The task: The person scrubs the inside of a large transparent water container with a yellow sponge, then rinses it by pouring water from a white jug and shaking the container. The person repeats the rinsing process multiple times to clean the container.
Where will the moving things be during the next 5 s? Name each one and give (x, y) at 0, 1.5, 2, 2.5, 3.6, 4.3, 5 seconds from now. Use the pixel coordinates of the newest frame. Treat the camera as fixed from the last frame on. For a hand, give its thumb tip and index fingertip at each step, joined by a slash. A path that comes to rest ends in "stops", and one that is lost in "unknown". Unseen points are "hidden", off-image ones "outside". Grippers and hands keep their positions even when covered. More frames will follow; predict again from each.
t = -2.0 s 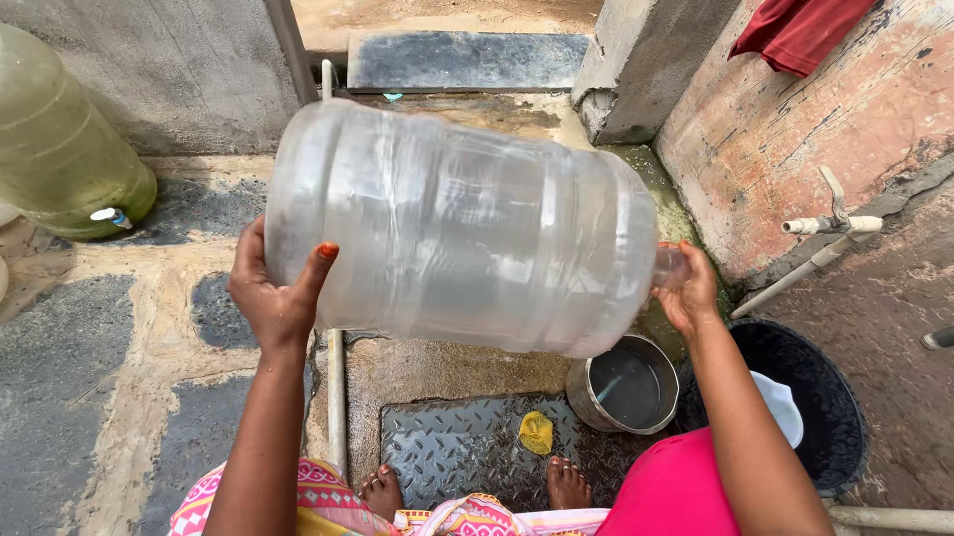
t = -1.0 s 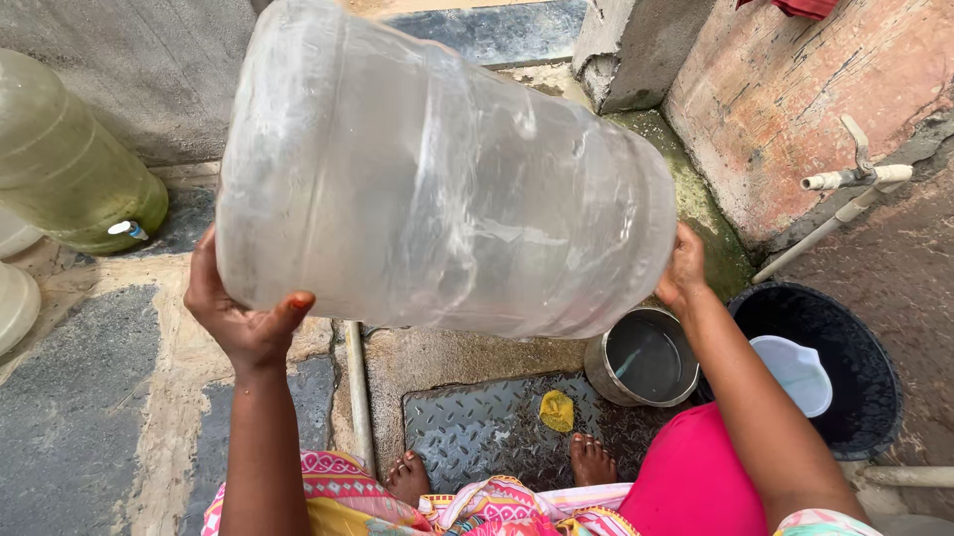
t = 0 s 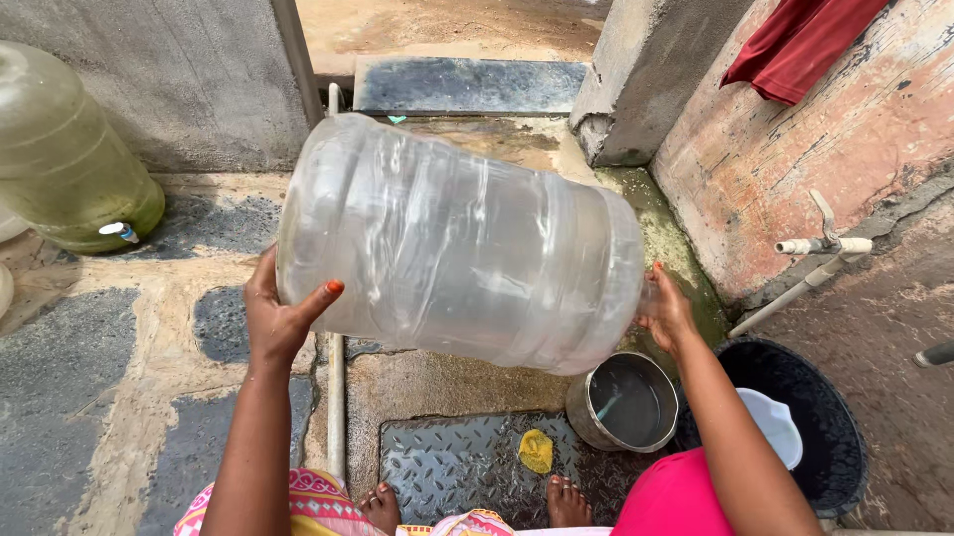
large transparent water container: (462, 246) (441, 297) (611, 112) (584, 103) (588, 99) (524, 100) (738, 149)
left hand: (344, 286)/(312, 243) (323, 262)/(270, 264) (430, 76)/(398, 37) (475, 219)/(492, 211) (473, 226)/(491, 216) (379, 168)/(407, 157) (474, 155)/(488, 122)
right hand: (658, 267)/(637, 274) (637, 282)/(623, 293) (519, 252)/(535, 230) (480, 246)/(498, 229) (479, 218)/(486, 213) (489, 238)/(505, 214) (564, 226)/(574, 210)

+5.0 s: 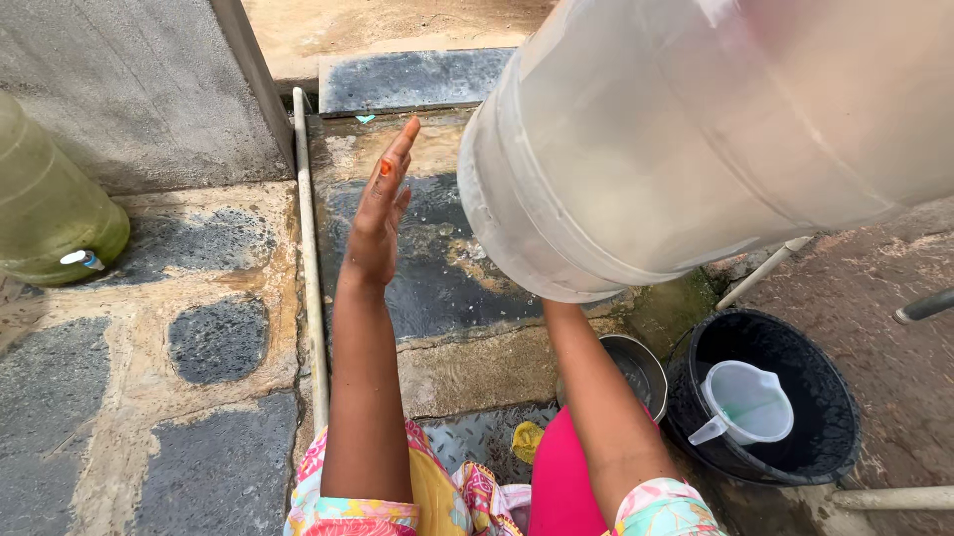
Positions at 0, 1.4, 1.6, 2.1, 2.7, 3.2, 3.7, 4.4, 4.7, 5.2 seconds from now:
large transparent water container: (686, 127) (384, 133) (398, 106) (483, 99) (603, 111) (298, 137) (657, 112) (491, 118) (572, 123) (450, 126)
left hand: (385, 163)/(409, 124) (258, 193)/(307, 149) (289, 186)/(318, 158) (286, 182)/(323, 162) (330, 132)/(351, 76) (207, 179)/(243, 130) (385, 141)/(395, 81) (268, 144)/(330, 98) (264, 144)/(339, 93) (251, 140)/(293, 88)
right hand: (516, 223)/(528, 205) (460, 270)/(472, 224) (474, 230)/(512, 183) (497, 231)/(525, 195) (461, 245)/(483, 200) (460, 247)/(480, 203) (535, 207)/(549, 185) (505, 220)/(532, 196) (520, 215)/(530, 194) (452, 233)/(472, 196)

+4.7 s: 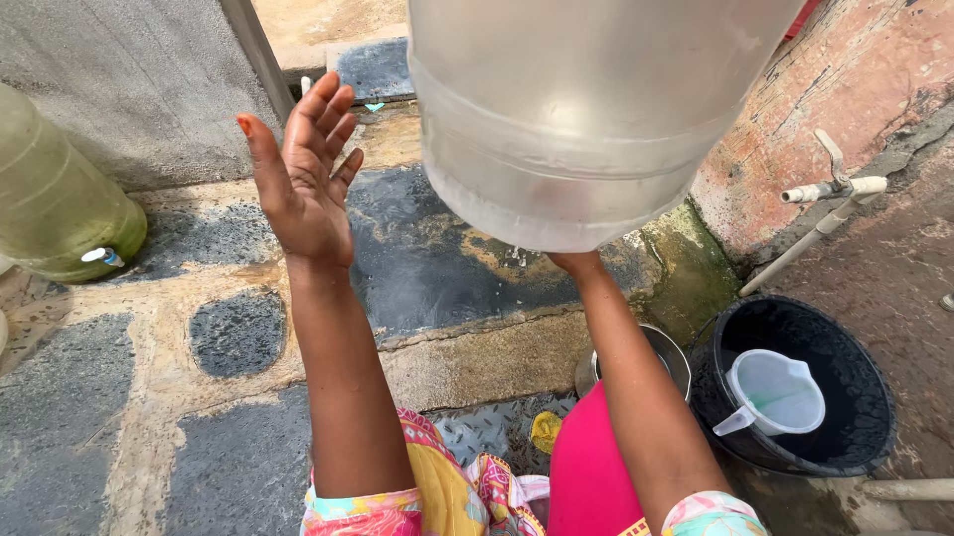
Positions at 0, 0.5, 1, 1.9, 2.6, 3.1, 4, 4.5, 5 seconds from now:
large transparent water container: (581, 104) (451, 113) (505, 73) (455, 35) (542, 46) (604, 69) (476, 153) (533, 258) (565, 293)
left hand: (250, 141)/(330, 82) (239, 136)/(282, 78) (440, 193)/(468, 175) (432, 202)/(457, 188) (431, 195)/(456, 182) (447, 189)/(476, 193) (315, 140)/(315, 121) (519, 201)/(510, 188) (579, 242)/(583, 210)
right hand: (528, 204)/(538, 181) (457, 225)/(477, 186) (436, 229)/(452, 185) (437, 230)/(452, 189) (435, 227)/(450, 187) (479, 215)/(486, 192) (612, 202)/(572, 220) (726, 198)/(763, 193) outside

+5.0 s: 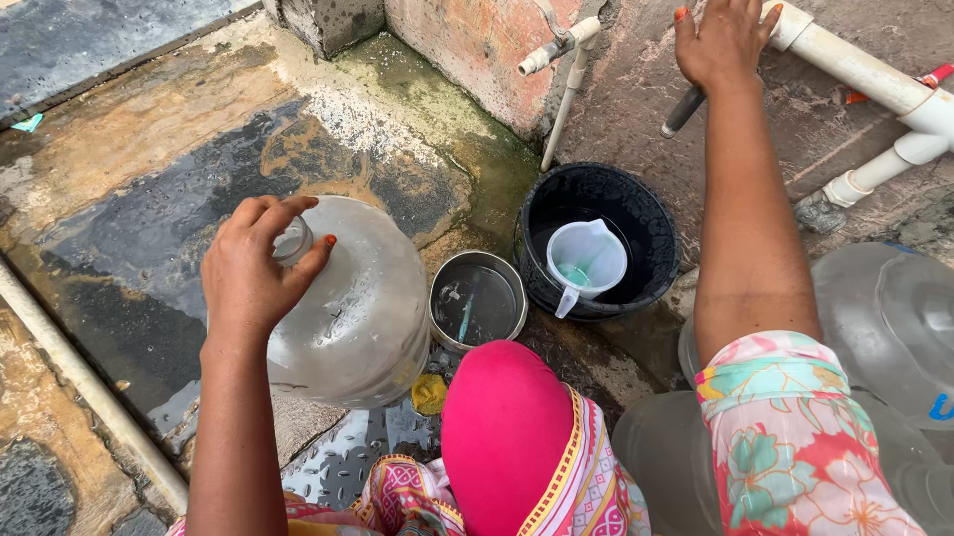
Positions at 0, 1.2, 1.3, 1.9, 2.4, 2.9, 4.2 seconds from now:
large transparent water container: (340, 305) (325, 275) (324, 271) (320, 295) (319, 341) (323, 337) (325, 324)
white plastic jug: (586, 259) (573, 224) (573, 242) (586, 218) (341, 234) (118, 277) (494, 250)
left hand: (326, 244)/(310, 208) (338, 223)/(256, 180) (336, 225)/(261, 182) (331, 229)/(270, 200) (339, 249)/(270, 210) (350, 244)/(288, 220) (362, 279)/(268, 229)
right hand: (681, 7)/outside (571, 269)/(572, 251) (558, 270)/(565, 256) (564, 233)/(578, 230) (452, 203)/(477, 186) (363, 227)/(387, 202) (500, 247)/(518, 239)

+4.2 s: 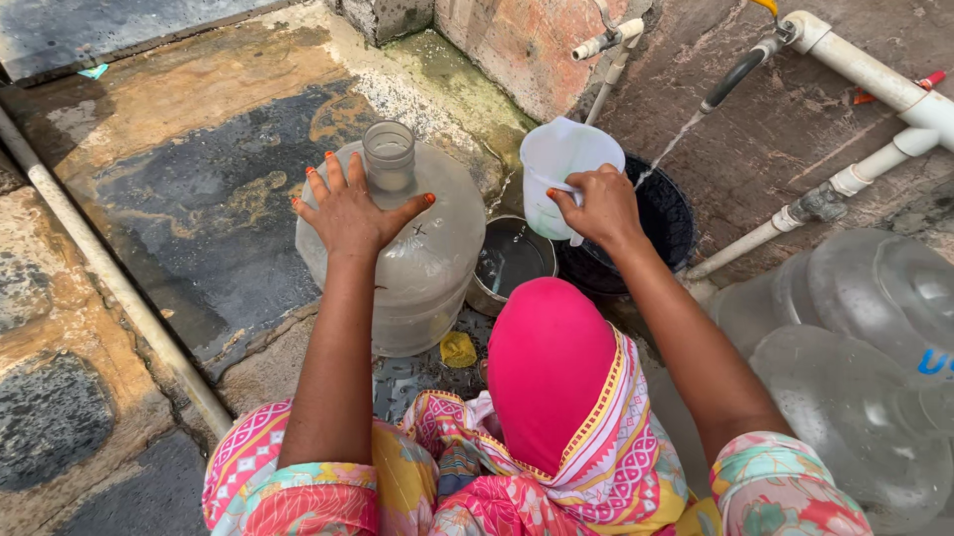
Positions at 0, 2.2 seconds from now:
large transparent water container: (395, 246) (174, 157)
white plastic jug: (569, 176) (614, 267)
left hand: (435, 206)/(355, 157) outside
right hand: (554, 196)/(568, 193) outside

